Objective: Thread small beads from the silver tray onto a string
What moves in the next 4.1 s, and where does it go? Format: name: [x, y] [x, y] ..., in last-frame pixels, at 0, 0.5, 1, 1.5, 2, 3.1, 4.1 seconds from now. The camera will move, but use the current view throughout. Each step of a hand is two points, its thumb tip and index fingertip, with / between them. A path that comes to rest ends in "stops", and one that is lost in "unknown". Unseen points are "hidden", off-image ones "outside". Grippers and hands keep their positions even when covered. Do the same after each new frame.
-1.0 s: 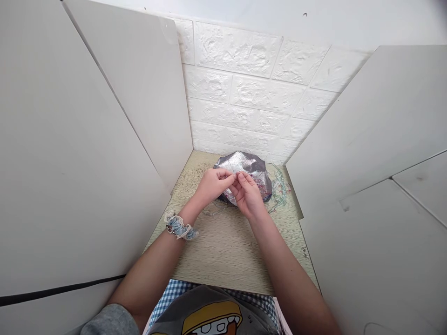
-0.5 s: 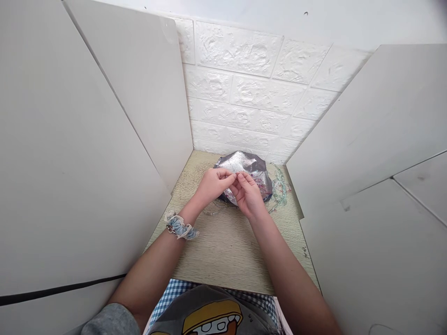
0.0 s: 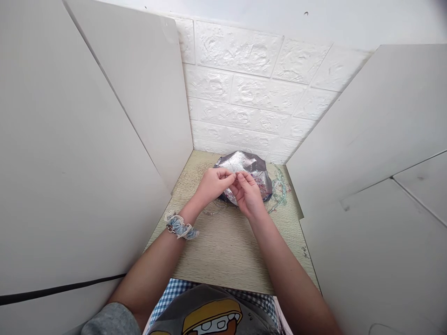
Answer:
right hand: [239, 176]/[240, 175] [240, 175]/[241, 174] [240, 175]/[241, 175] [239, 176]/[240, 175] [239, 176]/[240, 176] [252, 169]/[243, 170] [244, 173]/[235, 172]

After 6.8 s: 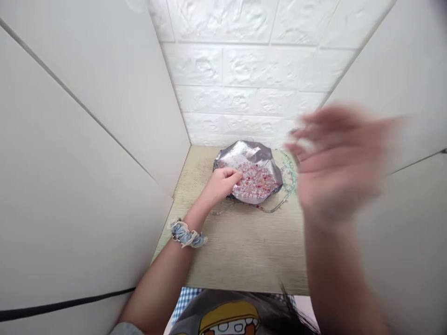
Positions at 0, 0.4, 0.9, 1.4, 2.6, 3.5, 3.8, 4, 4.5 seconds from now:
right hand: [309, 139]/[282, 137] [246, 176]/[242, 176] [241, 179]/[236, 180] [251, 175]/[250, 179] [250, 173]/[245, 170] stops

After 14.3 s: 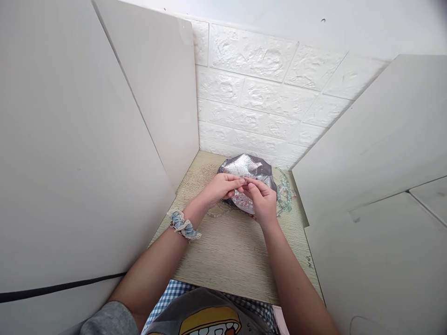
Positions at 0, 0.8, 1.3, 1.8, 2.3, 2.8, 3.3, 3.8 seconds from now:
left hand: [246, 181]/[246, 188] [247, 181]/[245, 192] [242, 186]/[241, 190] [224, 186]/[221, 190] [224, 182]/[225, 190] [227, 180]/[236, 182] [225, 183]/[231, 187] [225, 179]/[229, 189]
right hand: [250, 184]/[244, 180] [249, 184]/[245, 184] [263, 179]/[260, 181] [298, 178]/[295, 178] [303, 177]/[298, 179] [299, 177]/[296, 179] stops

